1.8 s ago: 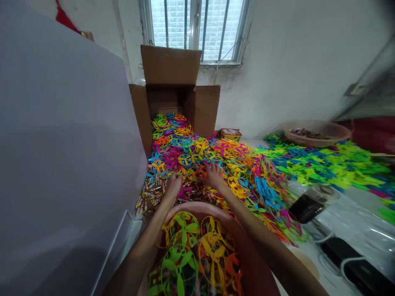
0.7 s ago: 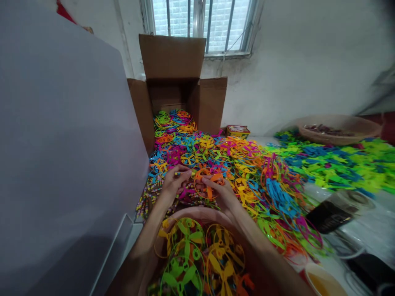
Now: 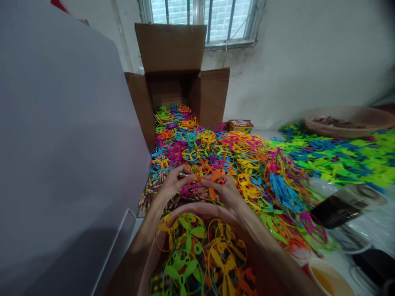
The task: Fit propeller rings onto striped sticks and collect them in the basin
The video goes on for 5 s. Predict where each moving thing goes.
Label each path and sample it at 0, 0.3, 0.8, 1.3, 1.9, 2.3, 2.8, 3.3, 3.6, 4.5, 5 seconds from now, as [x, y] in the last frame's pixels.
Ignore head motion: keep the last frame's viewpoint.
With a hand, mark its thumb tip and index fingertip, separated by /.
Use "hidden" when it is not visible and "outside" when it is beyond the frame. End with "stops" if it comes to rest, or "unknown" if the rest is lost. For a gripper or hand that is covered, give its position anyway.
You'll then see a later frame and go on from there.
orange propeller ring: [210, 181] [211, 180] [211, 179] [211, 180] [212, 183] [211, 183] [215, 191] [191, 281] stops
striped stick: [187, 176] [189, 174] [188, 172] [189, 173] [190, 175] [190, 179] [192, 205] hidden hidden hidden hidden
striped stick: hidden hidden hidden hidden hidden hidden hidden [183, 174] [184, 174] [191, 172] [192, 175]
left hand: [197, 175]/[189, 175] [197, 175]/[192, 174] [193, 171]/[189, 172] [194, 171]/[188, 174] [196, 174]/[190, 177] [197, 177]/[188, 179] [175, 162]/[176, 164] [190, 174]/[185, 172] [194, 171]/[188, 173] [197, 171]/[195, 173] [199, 173]/[195, 176]
right hand: [201, 178]/[203, 178] [201, 179]/[203, 177] [204, 176]/[205, 174] [203, 178]/[205, 176] [202, 178]/[203, 177] [200, 181]/[200, 180] [205, 192]/[204, 189] [223, 183]/[221, 185] [214, 173]/[222, 181] unknown

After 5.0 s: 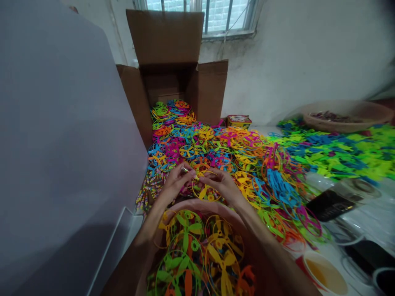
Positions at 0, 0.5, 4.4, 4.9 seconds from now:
yellow propeller ring: [207, 184] [205, 188] outside outside
striped stick: [189, 172] [188, 171] [172, 267] [172, 267]
striped stick: hidden hidden [177, 173] [185, 171]
left hand: [196, 170]/[192, 173] [194, 171]/[190, 173] [189, 165]/[185, 170] [193, 167]/[188, 172]

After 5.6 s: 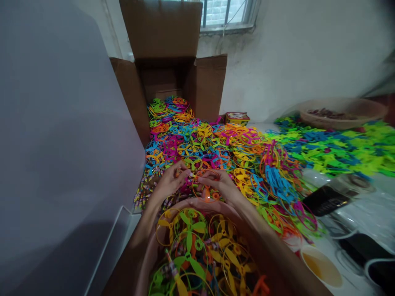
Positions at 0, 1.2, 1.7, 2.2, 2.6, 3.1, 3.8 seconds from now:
orange propeller ring: [207, 187] [210, 206] [198, 219] stops
striped stick: [187, 174] [183, 207] hidden hidden hidden hidden hidden
green propeller ring: hidden [188, 165] [186, 154] [198, 168] [193, 182] [197, 192] [199, 214]
striped stick: hidden hidden hidden hidden [166, 176] [170, 183] [171, 195]
left hand: [193, 169]/[187, 174] [171, 155]/[172, 165] unknown
right hand: [197, 178]/[200, 182] [200, 203]/[196, 201] [183, 160]/[185, 157] [200, 161]/[201, 163] [197, 169]/[195, 169] [191, 186]/[194, 181] [188, 204]/[191, 198]

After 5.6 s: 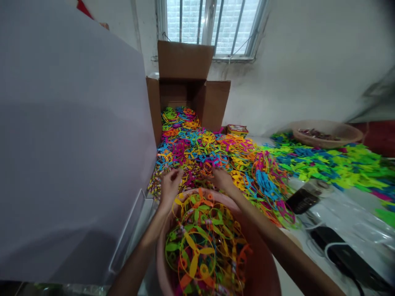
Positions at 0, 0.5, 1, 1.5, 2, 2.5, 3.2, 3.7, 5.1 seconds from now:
green propeller ring: [207, 174] [204, 177] [209, 183] [212, 172] [212, 173] [212, 174] [211, 177] [210, 177] hidden
striped stick: [176, 173] [181, 177] [195, 171] [193, 173] [193, 175] [192, 175] [192, 176] [192, 177] hidden
left hand: [184, 171]/[183, 175] [188, 176]/[187, 175] [200, 166]/[197, 170] [199, 171]/[197, 172] [198, 174]/[196, 175] [197, 175]/[196, 175] [196, 175]/[194, 176] [197, 176]/[195, 178] [173, 155]/[177, 161]
right hand: [201, 172]/[211, 176] [208, 169]/[211, 169] [204, 178]/[205, 176] [211, 167]/[211, 164] [209, 171]/[212, 165] [208, 172]/[211, 173] [204, 175]/[208, 178] [204, 177]/[206, 179] unknown

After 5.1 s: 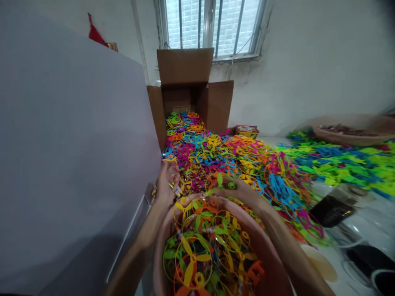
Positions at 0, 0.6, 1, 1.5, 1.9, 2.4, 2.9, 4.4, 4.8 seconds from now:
magenta propeller ring: hidden hidden hidden [197, 179] [198, 180] [201, 183] [207, 192] [205, 231] [205, 231]
striped stick: hidden hidden [173, 178] [173, 182] [180, 179] [185, 180] [190, 180] [198, 215] hidden
left hand: [172, 160]/[177, 166] [197, 163]/[196, 164] [173, 165]/[175, 173] [172, 170]/[176, 179] [178, 172]/[180, 179] [185, 175]/[184, 178] [192, 175]/[189, 176] [190, 183]/[189, 186] [189, 182]/[190, 188]

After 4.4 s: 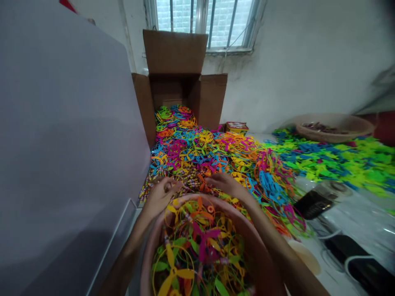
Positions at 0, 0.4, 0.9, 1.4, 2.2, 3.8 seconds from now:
magenta propeller ring: hidden [204, 169] [202, 172] [194, 174] [213, 204] [238, 236]
striped stick: [170, 185] [169, 187] [171, 183] [177, 173] [184, 188] [203, 211]
left hand: [181, 184]/[179, 187] [179, 182]/[181, 189] [178, 177]/[182, 185] [182, 172]/[180, 172] [189, 186]/[188, 187] [210, 212]/[206, 211]
right hand: [204, 178]/[205, 183] [208, 169]/[206, 166] [205, 168]/[202, 164] [206, 167]/[204, 165] [203, 200]/[202, 198] [223, 224]/[221, 235]

